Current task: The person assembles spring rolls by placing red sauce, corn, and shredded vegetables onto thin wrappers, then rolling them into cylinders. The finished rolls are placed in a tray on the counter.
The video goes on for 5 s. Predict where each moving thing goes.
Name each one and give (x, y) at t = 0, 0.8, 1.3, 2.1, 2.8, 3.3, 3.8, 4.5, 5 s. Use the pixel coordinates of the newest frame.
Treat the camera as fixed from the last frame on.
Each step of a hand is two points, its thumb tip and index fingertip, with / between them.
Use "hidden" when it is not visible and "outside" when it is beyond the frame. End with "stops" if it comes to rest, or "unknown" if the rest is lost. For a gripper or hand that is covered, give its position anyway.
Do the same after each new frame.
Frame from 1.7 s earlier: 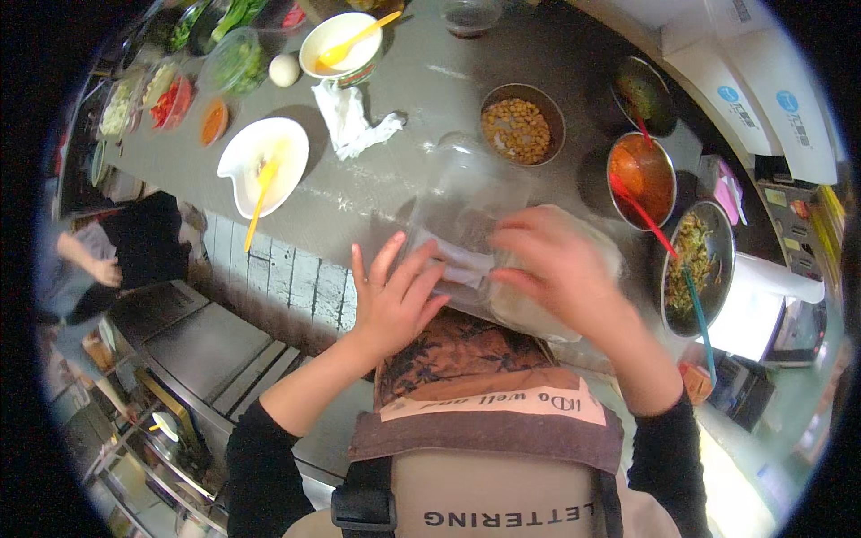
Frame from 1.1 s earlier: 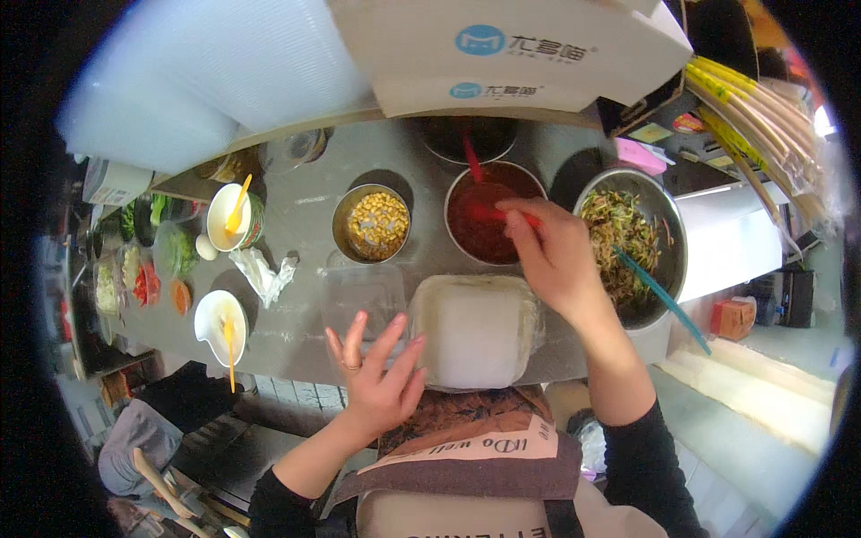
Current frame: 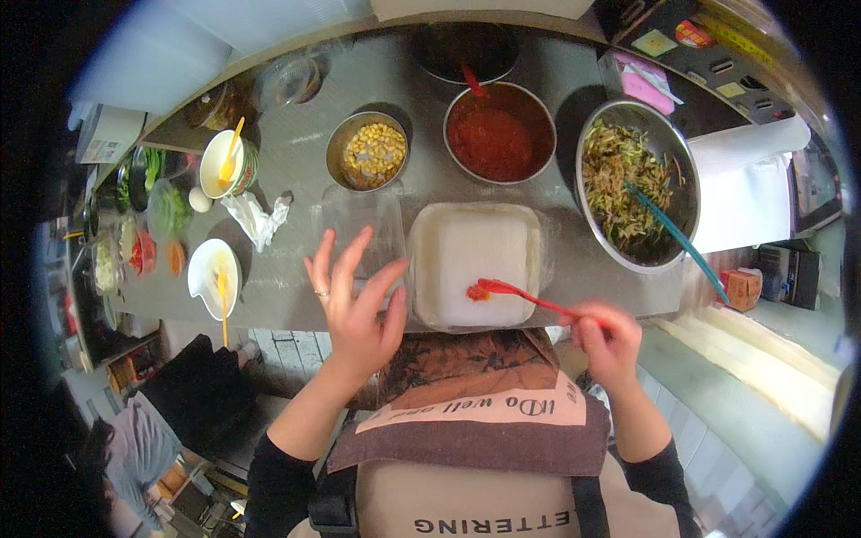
red plastic spoon: (525, 296) (508, 164) stops
pair of teal chopsticks: (678, 238) (678, 238) (727, 204) (701, 211) (695, 184) (751, 207) (689, 252) (739, 236) (589, 344)
clump of shredded vegetables: hidden hidden hidden hidden hidden hidden hidden (654, 191) (478, 284)
left hand: (389, 292)/(397, 269) (374, 174)/(379, 156) (359, 164)/(368, 159) (372, 171)/(384, 159) (372, 159)/(381, 151) (370, 155)/(380, 149) (364, 164)/(368, 153) (373, 164)/(373, 154) (424, 195)/(432, 181)
right hand: (576, 319)/(563, 309) (674, 284)/(654, 277) (692, 166)/(686, 182) (686, 178)/(672, 187) (672, 149)/(658, 161) (755, 171)/(731, 177) (667, 200)/(653, 213) (780, 229)/(754, 229) (526, 325)/(533, 322)

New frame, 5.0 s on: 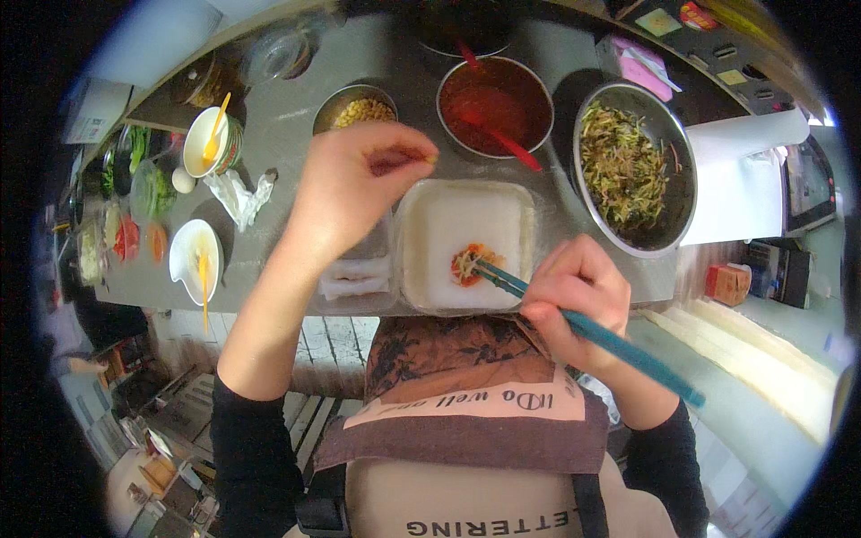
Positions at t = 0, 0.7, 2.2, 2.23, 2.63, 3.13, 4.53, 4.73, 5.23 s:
pair of teal chopsticks: (588, 327) (709, 239) (666, 265) (652, 271) (619, 292) (682, 205) (673, 209) stops
left hand: (415, 168)/(423, 154) (461, 259)/(484, 249) (443, 317)/(438, 296) (444, 316)/(439, 296) (444, 304)/(439, 292) (441, 309)/(441, 299) (456, 293)/(457, 284) (452, 288)/(455, 279) (448, 231)/(448, 221)
right hand: (523, 306)/(529, 303) (711, 203)/(697, 202) (653, 236)/(641, 249) (623, 244)/(615, 254) (556, 275)/(560, 279) (747, 244)/(729, 232) (491, 305)/(497, 296) (506, 296)/(511, 286) (504, 229)/(503, 218)

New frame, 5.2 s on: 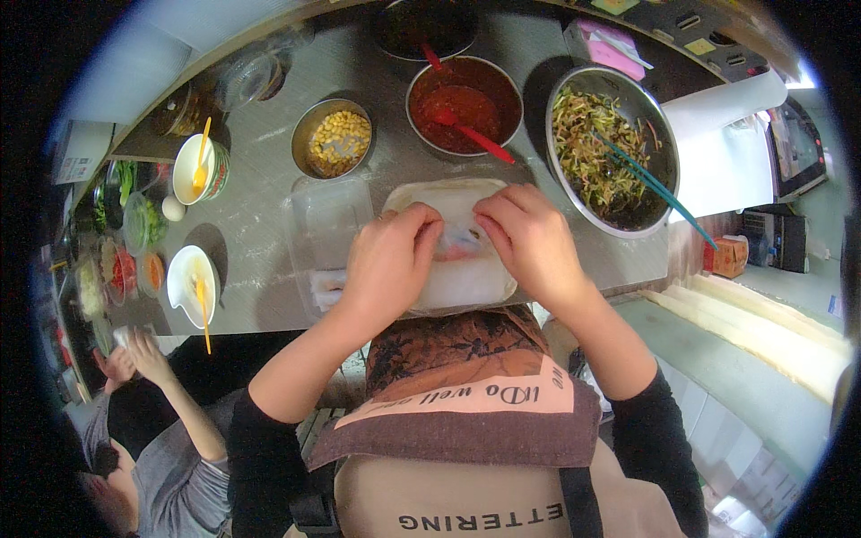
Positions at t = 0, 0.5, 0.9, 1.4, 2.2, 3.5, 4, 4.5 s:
red plastic spoon: (478, 137) (478, 137) (478, 137) (478, 137) (478, 137) (478, 137) (478, 137) (491, 113)
thin white spring roll wrapper: (459, 239) (458, 240) (454, 248) (456, 224) (450, 193) (341, 251) (337, 264) (343, 259)
left hand: (432, 233)/(431, 223) (449, 255)/(444, 203) (449, 262)/(450, 225) (444, 235)/(445, 207) (444, 209)/(442, 184) (318, 280)/(320, 266) (344, 290)/(325, 260) (390, 311)/(361, 271)
right hand: (486, 225)/(484, 214) (492, 234)/(476, 216) (477, 270)/(471, 239) (473, 239)/(470, 210) (546, 243)/(538, 220) (374, 256)/(366, 240) (386, 269)/(375, 261) (498, 122)/(497, 109)

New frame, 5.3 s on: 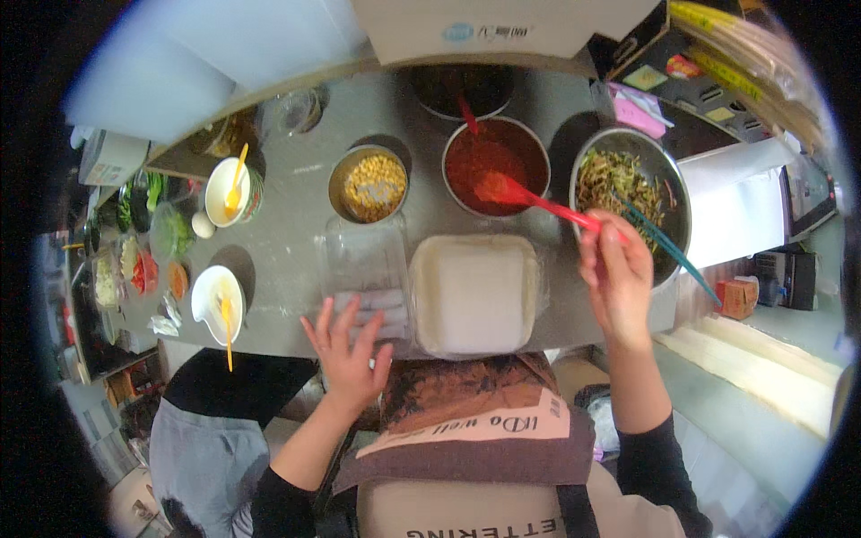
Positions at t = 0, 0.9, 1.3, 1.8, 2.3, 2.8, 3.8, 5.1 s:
red plastic spoon: (541, 203) (554, 223) (492, 190) stops
pair of teal chopsticks: (674, 252) (674, 252) (674, 252) (704, 252) (698, 218) (684, 186) (755, 255) (611, 340)
clump of shredded vegetables: hidden hidden hidden hidden hidden hidden (652, 202) (480, 310)
left hand: (386, 345)/(377, 317) (318, 211)/(320, 187) (375, 200)/(385, 187) (356, 208)/(364, 199) (357, 202)/(365, 193) (364, 208)/(375, 201) (369, 187)/(374, 179) (461, 282)/(465, 273)
right hand: (606, 227)/(585, 214) (625, 268)/(597, 244) (715, 281)/(707, 274) (689, 222)/(683, 228) (686, 183)/(672, 191) (678, 161)/(665, 172) (783, 237)/(759, 240) (570, 330)/(570, 336)

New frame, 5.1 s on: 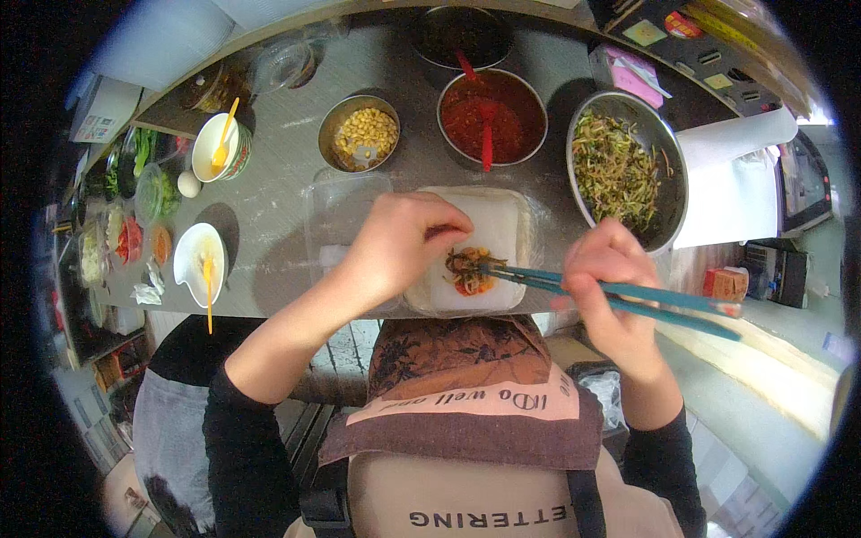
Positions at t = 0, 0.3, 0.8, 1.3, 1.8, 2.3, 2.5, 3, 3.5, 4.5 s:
pair of teal chopsticks: (612, 295) (714, 274) (652, 206) stops
thin white spring roll wrapper: (478, 256) (478, 256) (478, 256) (478, 256) (470, 253) (474, 246) (475, 243) (475, 236) (478, 242) (479, 234)
left hand: (453, 233)/(458, 224) (469, 245)/(484, 236) (456, 255)/(488, 241) (439, 317)/(441, 301) (449, 320)/(441, 301) (447, 296)/(446, 291) (449, 276)/(447, 268) (447, 216)/(448, 198) (464, 265)/(470, 217) (458, 250)/(464, 219)
right hand: (571, 277)/(571, 285) (707, 241)/(686, 240) (728, 262)/(723, 250) (506, 319)/(511, 309) (507, 294)/(505, 278) (510, 279)/(510, 269) (514, 270)/(514, 260) (511, 226)/(500, 216) (504, 247)/(493, 223) (491, 249)/(489, 223)

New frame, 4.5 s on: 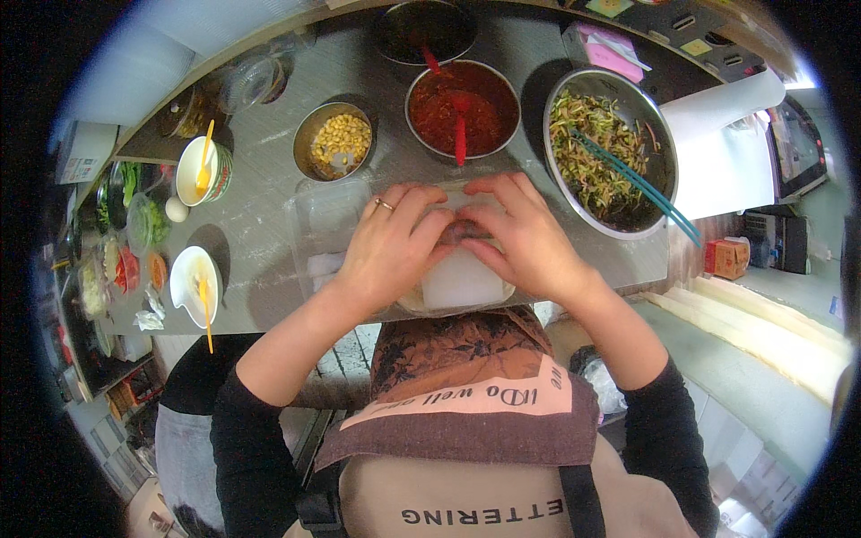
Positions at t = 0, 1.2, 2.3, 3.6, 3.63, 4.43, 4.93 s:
red plastic spoon: (460, 133) (460, 133) (460, 133) (473, 123) (477, 122) (509, 271) (504, 134)
thin white spring roll wrapper: (460, 230) (383, 256) (308, 244) (308, 244) (308, 244) hidden hidden
left hand: (444, 247)/(446, 216) (369, 268)/(394, 223) (376, 294)/(352, 269) (411, 267)/(402, 243) (409, 268)/(400, 244) (377, 260)/(369, 238) (430, 242)/(439, 231)
right hand: (476, 243)/(471, 218) (408, 281)/(385, 253) (476, 182)/(469, 150) (496, 124)/(483, 117) (504, 121)/(490, 116) (559, 272)/(546, 266) (570, 179)/(552, 157)

